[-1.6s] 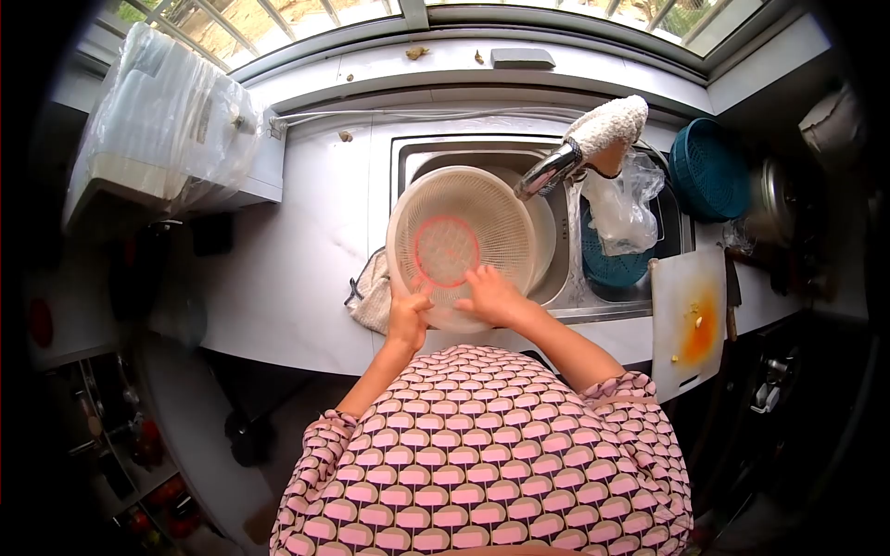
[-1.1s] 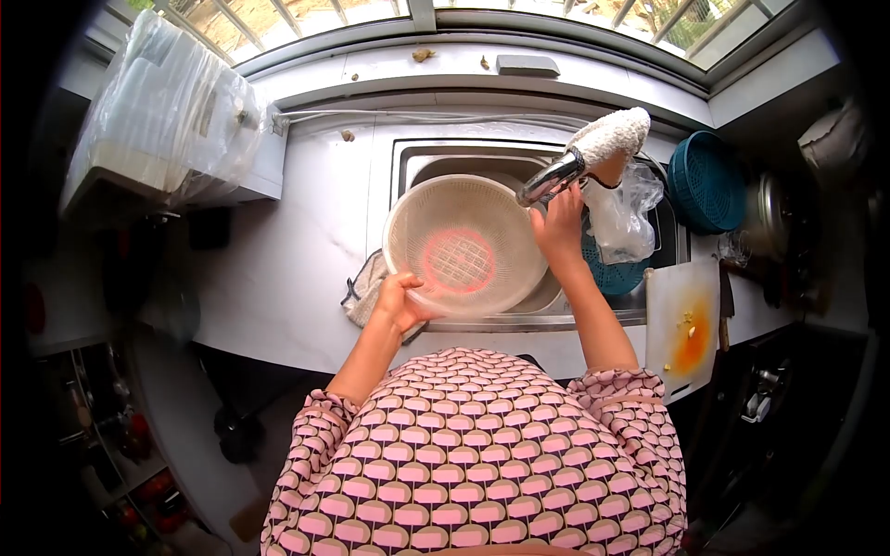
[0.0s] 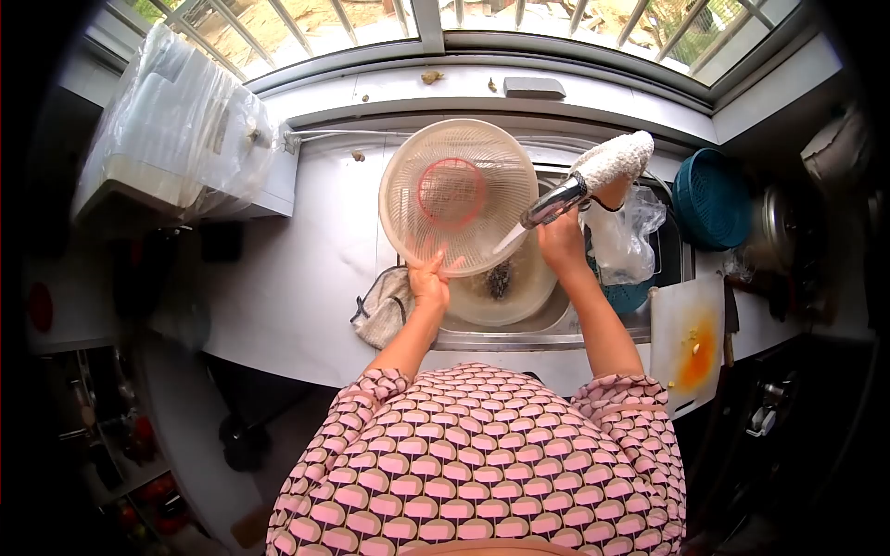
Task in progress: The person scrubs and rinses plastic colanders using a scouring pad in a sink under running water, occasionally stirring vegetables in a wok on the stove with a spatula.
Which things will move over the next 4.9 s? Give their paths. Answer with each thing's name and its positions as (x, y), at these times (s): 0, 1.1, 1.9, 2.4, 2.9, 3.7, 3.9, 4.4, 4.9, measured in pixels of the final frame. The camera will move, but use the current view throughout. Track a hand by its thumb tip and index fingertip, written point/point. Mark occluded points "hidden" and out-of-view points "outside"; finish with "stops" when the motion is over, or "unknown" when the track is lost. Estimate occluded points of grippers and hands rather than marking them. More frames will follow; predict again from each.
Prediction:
white plastic colander with red ring: (458, 197) (441, 279) (440, 217) (412, 233) (406, 270) (485, 360) (518, 413) (536, 479) (303, 287)
left hand: (441, 255)/(412, 232) (390, 280)/(388, 266) (399, 245)/(389, 208) (346, 258)/(339, 215) (348, 280)/(337, 248) (397, 331)/(393, 293) (425, 361)/(421, 324) (415, 412)/(426, 372) (239, 346)/(240, 328)
right hand: (540, 225)/(541, 203) (548, 225)/(543, 211) (547, 222)/(545, 206) (558, 220)/(564, 203) (520, 309)/(524, 293) (535, 365)/(534, 348) (567, 396)/(560, 378) (595, 431)/(596, 410) (532, 373)/(556, 347)

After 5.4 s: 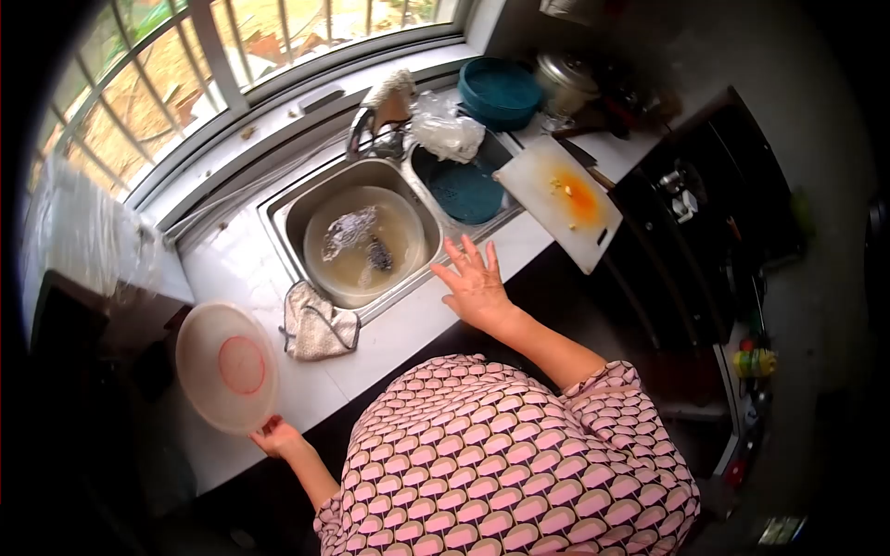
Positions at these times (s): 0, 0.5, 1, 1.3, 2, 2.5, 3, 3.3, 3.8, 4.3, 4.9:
white plastic colander with red ring: (228, 367) (246, 367) hidden hidden hidden hidden hidden hidden hidden hidden hidden
metal spatula with wooden handle: hidden hidden (770, 306) (770, 306) (764, 294) (783, 286) (792, 299) (780, 288) (791, 297) (788, 273) (786, 279)
left hand: (247, 430)/(249, 423) (343, 369)/(339, 358) (620, 290)/(622, 285) (649, 287)/(651, 285) (675, 261)/(675, 260) (709, 300)/(708, 298) (702, 297)/(702, 296) (703, 293)/(702, 293) stops
right hand: (447, 299)/(436, 267) (535, 350)/(507, 331) (661, 365)/(663, 357) (685, 374)/(686, 370) (766, 322)/(770, 319) (788, 313)/(789, 309) (802, 302)/(801, 301) (787, 296)/(786, 296) (799, 302)/(798, 301) (795, 273)/(795, 275) (792, 281)/(792, 281)

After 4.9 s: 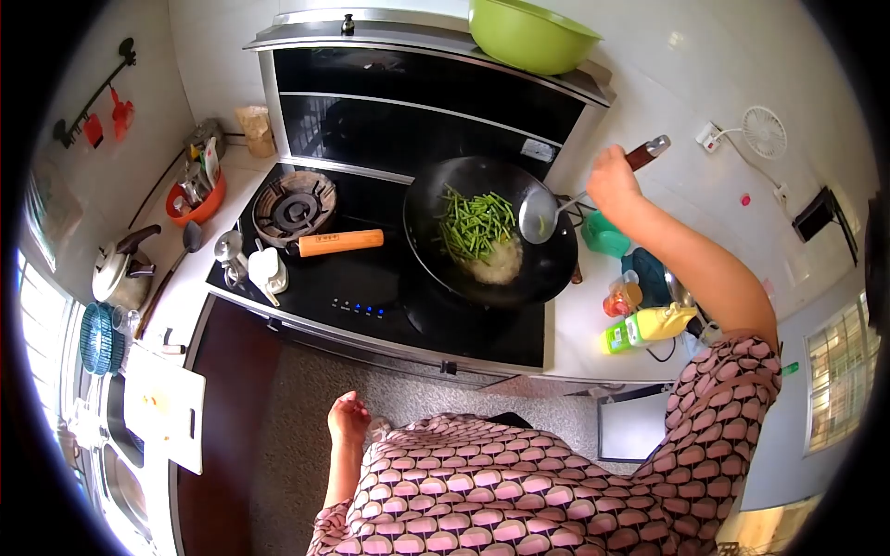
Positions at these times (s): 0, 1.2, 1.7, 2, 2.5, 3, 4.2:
metal spatula with wooden handle: (581, 196) (562, 258) (560, 243) (558, 265) (591, 293) (599, 307) (471, 374)
green beans: (477, 225) (489, 254) (502, 254) (497, 255) (514, 257) (527, 262) (428, 379)
left hand: (351, 396)/(350, 394) (355, 396)/(355, 396) (367, 398)/(366, 398) (364, 400)/(363, 400) (384, 395)/(383, 394) (386, 406)/(387, 406) (275, 517)/(276, 513)
right hand: (603, 188)/(606, 185) (590, 273)/(586, 285) (587, 262)/(588, 268) (562, 268)/(557, 278) (586, 305)/(581, 311) (604, 329)/(596, 335) (367, 446)/(351, 438)

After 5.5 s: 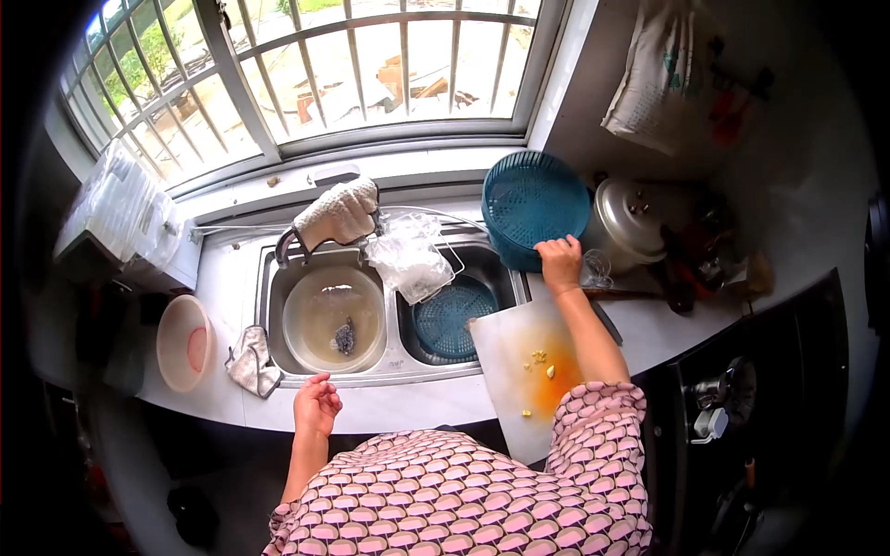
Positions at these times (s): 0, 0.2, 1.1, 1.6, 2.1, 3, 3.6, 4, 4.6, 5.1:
teal plastic colander: (535, 203) (542, 208) (288, 324) (292, 307) (306, 330) (321, 340) (325, 341) (309, 338) (302, 319) (312, 333)
steel wool scouring pad: (345, 336) (345, 336) hidden hidden (305, 323) (297, 361) (298, 359) (293, 353) (285, 345) (277, 334)
left hand: (322, 383)/(324, 375) (308, 368)/(313, 361) (256, 338)/(234, 321) (282, 325)/(257, 305) (282, 348)/(271, 331) (285, 358)/(284, 342) (290, 360)/(289, 340) (281, 350)/(276, 333) (272, 327)/(265, 315) (281, 350)/(274, 334)
right hand: (543, 249)/(539, 250) (542, 282)/(536, 280) (340, 345)/(338, 328) (354, 329)/(359, 311) (308, 326)/(306, 314) (298, 361)/(287, 350) (299, 360)/(291, 349) (336, 349)/(335, 342) (288, 352)/(282, 339) (280, 338)/(276, 323)

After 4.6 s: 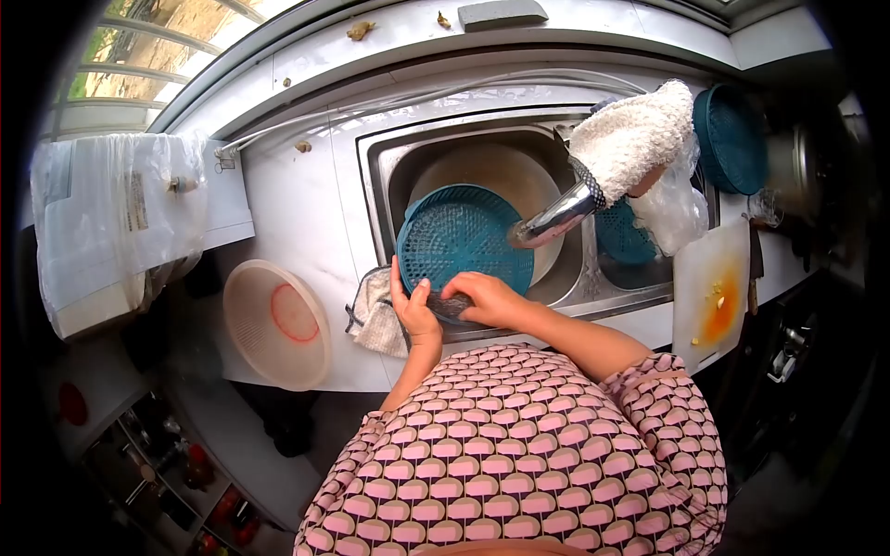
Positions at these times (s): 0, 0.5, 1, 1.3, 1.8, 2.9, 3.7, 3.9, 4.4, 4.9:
teal plastic colander: (464, 252) (478, 266) (451, 244) (482, 227) (484, 215) (489, 226) (482, 240) (478, 239) (485, 249) (456, 254)
steel wool scouring pad: (451, 302) (429, 282) hidden hidden hidden (463, 210) (463, 200) (490, 212) (568, 248) (495, 288)
left hand: (426, 282)/(400, 256) (440, 304)/(415, 275) (429, 279)/(396, 242) (472, 269)/(445, 229) (469, 238)/(442, 200) (467, 231)/(436, 206) (452, 247)/(425, 228) (444, 240)/(417, 221) (467, 277)/(495, 254) (417, 283)/(413, 264)
right hand: (465, 317)/(450, 299) (439, 292)/(429, 272) (483, 247)/(483, 237) (494, 268)/(491, 248) (471, 274)/(474, 261) (455, 221)/(458, 199) (462, 209)/(464, 197) (499, 251)/(499, 240) (563, 254)/(576, 233) (497, 302)/(491, 276)

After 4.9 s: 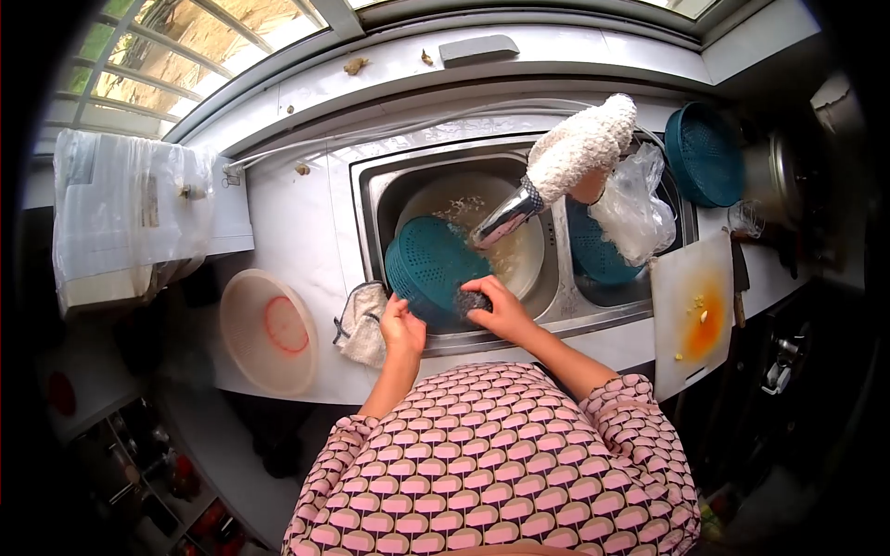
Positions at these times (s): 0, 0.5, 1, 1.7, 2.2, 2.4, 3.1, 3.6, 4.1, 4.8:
teal plastic colander: (438, 272) (440, 258) (450, 270) (452, 269) (456, 271) (453, 275) (455, 271) (444, 265) (445, 253) (442, 257)
steel wool scouring pad: (471, 302) (478, 261) (471, 236) (477, 222) (422, 249) (455, 221) (461, 233) hidden hidden hidden
left hand: (401, 298)/(399, 282) (396, 269)/(406, 272) (398, 277)/(412, 279) (399, 278)/(413, 276) (398, 276)/(411, 273) (397, 273)/(411, 271) (399, 273)/(413, 270) (396, 273)/(411, 277) (406, 283)/(415, 282) (404, 289)/(413, 288)
right hand: (474, 315)/(468, 290) (476, 263)/(483, 251) (472, 242)/(470, 227) (481, 234)/(473, 220) (432, 254)/(420, 241) (458, 224)/(452, 217) (465, 240)/(460, 225) (493, 259)/(491, 248) (496, 260)/(492, 250) (490, 278)/(489, 264)

